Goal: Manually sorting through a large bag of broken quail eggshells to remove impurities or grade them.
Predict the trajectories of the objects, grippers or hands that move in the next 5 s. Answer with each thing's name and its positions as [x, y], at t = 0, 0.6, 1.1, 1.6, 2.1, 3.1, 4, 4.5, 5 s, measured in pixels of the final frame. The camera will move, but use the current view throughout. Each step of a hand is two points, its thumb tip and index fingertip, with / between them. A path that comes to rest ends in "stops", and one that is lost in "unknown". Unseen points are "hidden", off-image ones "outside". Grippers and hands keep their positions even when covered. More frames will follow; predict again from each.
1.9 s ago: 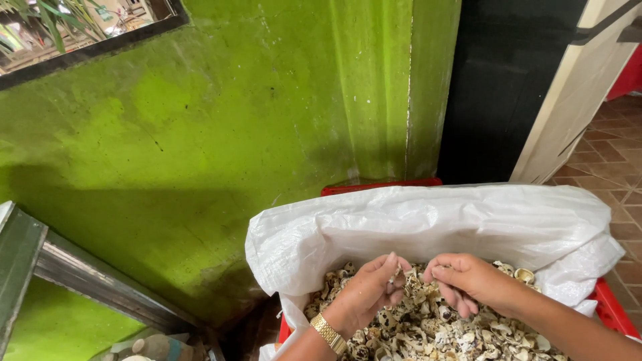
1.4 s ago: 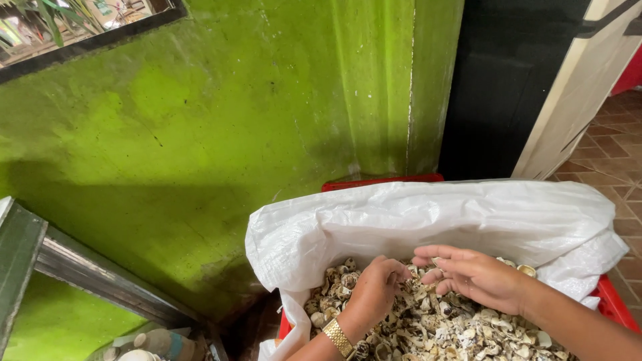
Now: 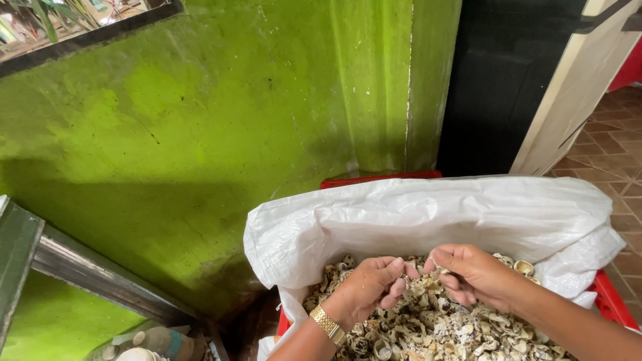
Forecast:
small clump of quail eggshells: hidden hidden [428, 272] [417, 273] [406, 275] [423, 272] stops
left hand: [403, 261]/[416, 276] [403, 262]/[409, 277] [446, 291]/[423, 260] [408, 270]/[413, 283] [402, 263]/[413, 270] [405, 277]/[421, 283] [408, 273]/[418, 275] [407, 269]/[419, 277] [401, 254]/[392, 282]
right hand: [431, 259]/[423, 273] [431, 263]/[428, 263] [441, 238]/[408, 256] [427, 278]/[411, 262] [441, 313]/[442, 310] [434, 266]/[423, 274] [431, 268]/[444, 286] [432, 277]/[433, 285] [435, 275]/[426, 277]

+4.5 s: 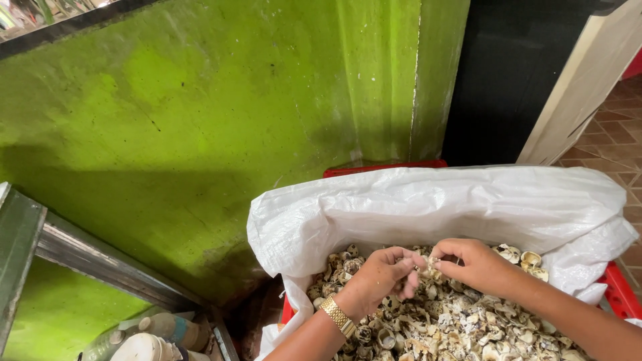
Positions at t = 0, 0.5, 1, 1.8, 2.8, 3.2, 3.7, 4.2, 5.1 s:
small clump of quail eggshells: [427, 263] [431, 263] [424, 263] [414, 264] [414, 261] [415, 264] hidden hidden hidden
left hand: [411, 258]/[423, 267] [405, 244]/[396, 271] [406, 256]/[420, 259] [401, 244]/[423, 258] [395, 271]/[414, 261] [407, 256]/[420, 259] [418, 296]/[416, 290] [404, 256]/[412, 263] [429, 282]/[426, 282]
right hand: [436, 267]/[437, 275] [439, 264]/[431, 267] [435, 259]/[435, 263] [435, 260]/[438, 269] [432, 296]/[423, 288] [431, 293]/[425, 289] [433, 316]/[427, 311] [432, 273]/[422, 267] [430, 268]/[439, 282]

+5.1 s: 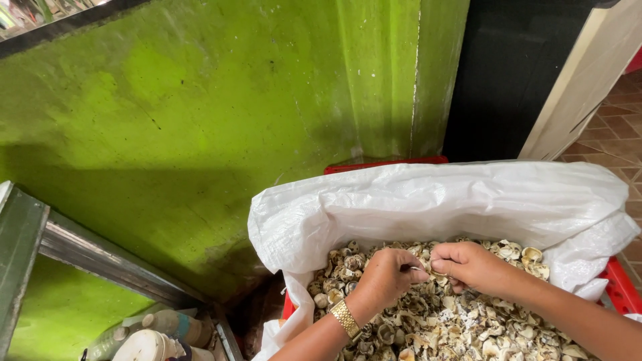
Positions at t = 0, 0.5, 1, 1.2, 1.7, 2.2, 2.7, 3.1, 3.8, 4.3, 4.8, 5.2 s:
broken speckled quail eggshell: [431, 269] [430, 258] [433, 256] [425, 250] [422, 256] [419, 263] [417, 262] [429, 275] [417, 255] [400, 249] [402, 265] hidden
left hand: [430, 278]/[427, 278] [423, 258]/[423, 250] [431, 259]/[427, 257] [424, 253]/[422, 253] [425, 264]/[430, 259] [425, 274]/[422, 282] [422, 264]/[429, 276] [435, 271]/[442, 282] [407, 252]/[417, 255] [402, 250]/[413, 262] [405, 251]/[416, 249] [405, 272]/[423, 264]
right hand: [431, 265]/[440, 278] [434, 256]/[426, 260] [433, 254]/[423, 261] [428, 262]/[420, 249] [426, 265]/[420, 259] [428, 263]/[435, 277] [421, 268]/[421, 271] [429, 261]/[441, 273] [433, 254]/[443, 270] stops

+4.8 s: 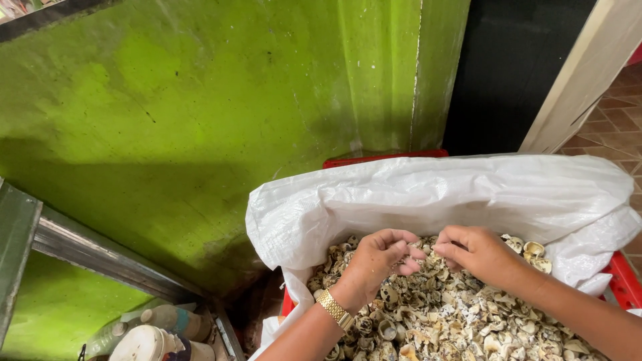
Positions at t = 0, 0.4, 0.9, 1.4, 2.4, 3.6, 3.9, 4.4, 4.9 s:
crushed quail eggshell pieces: hidden hidden hidden hidden hidden [406, 270] [423, 253] [423, 247] [395, 234]
left hand: [406, 244]/[417, 243] [406, 266]/[424, 257] [413, 245]/[394, 270] [409, 255]/[417, 260] [407, 235]/[394, 263] [388, 231]/[413, 239] [420, 248]/[434, 249] [425, 259]/[420, 262] [397, 233]/[381, 255]
right hand: [439, 250]/[442, 262] [436, 251]/[439, 262] [431, 254]/[458, 265] [440, 253]/[428, 254] [433, 250]/[443, 263] [407, 282]/[403, 265] [426, 253]/[435, 267] [426, 255]/[419, 273] [399, 314]/[388, 304]

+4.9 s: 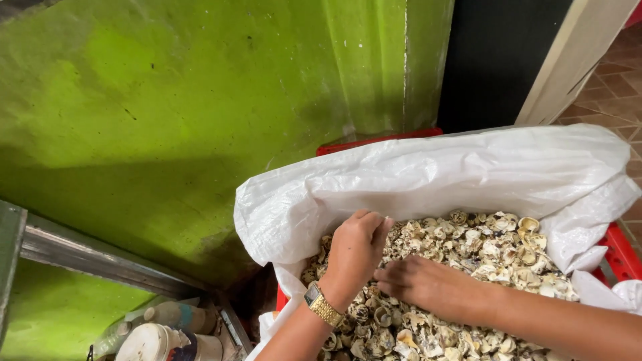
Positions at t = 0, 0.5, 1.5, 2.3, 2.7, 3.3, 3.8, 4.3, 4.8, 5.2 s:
small quail eggshell piece: hidden [401, 268] [413, 233] [410, 232] hidden hidden hidden hidden hidden hidden
handful of quail eggshells: hidden hidden hidden hidden hidden hidden hidden hidden [444, 241] [419, 246]
left hand: [389, 221]/[373, 244] [396, 230]/[385, 245] [409, 231]/[409, 241] [403, 229]/[399, 250] [394, 239]/[398, 230] [393, 247]/[407, 253] [395, 248]/[392, 267] [415, 246]/[385, 266] [409, 252]/[403, 254] [436, 260]/[423, 230]
right hand: [395, 302]/[384, 292] [404, 286]/[398, 278] [416, 246]/[405, 247] [422, 243]/[416, 245] [446, 236]/[441, 228] [462, 224]/[460, 226] [448, 242]/[438, 244] [476, 242]/[462, 244] [440, 244]/[457, 252] [428, 243]/[424, 258]

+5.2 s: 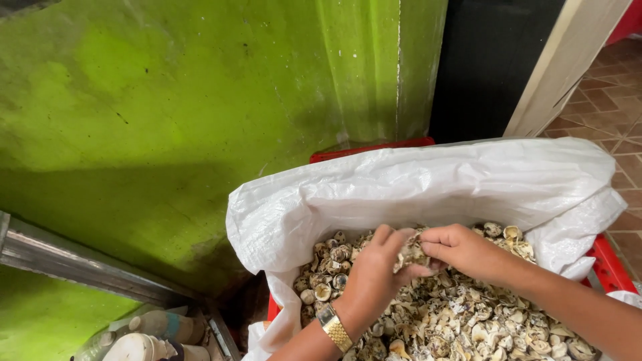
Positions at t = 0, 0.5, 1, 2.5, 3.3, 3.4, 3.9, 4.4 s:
handful of quail eggshells: [412, 253] [411, 242] [412, 256] [408, 258] [411, 255] [410, 246] [387, 250] hidden
left hand: [430, 267]/[416, 237] [396, 250]/[390, 265] [404, 266]/[413, 257] [409, 253]/[422, 247] [410, 252]/[421, 246] [400, 247]/[412, 245] [394, 229]/[394, 247] [402, 251]/[415, 258]
right hand: [422, 250]/[417, 265] [432, 248]/[420, 240] [430, 282]/[418, 278] [414, 258]/[397, 250] [419, 254]/[405, 251] [426, 246]/[409, 239] [450, 315]/[450, 303] [425, 255]/[418, 262]

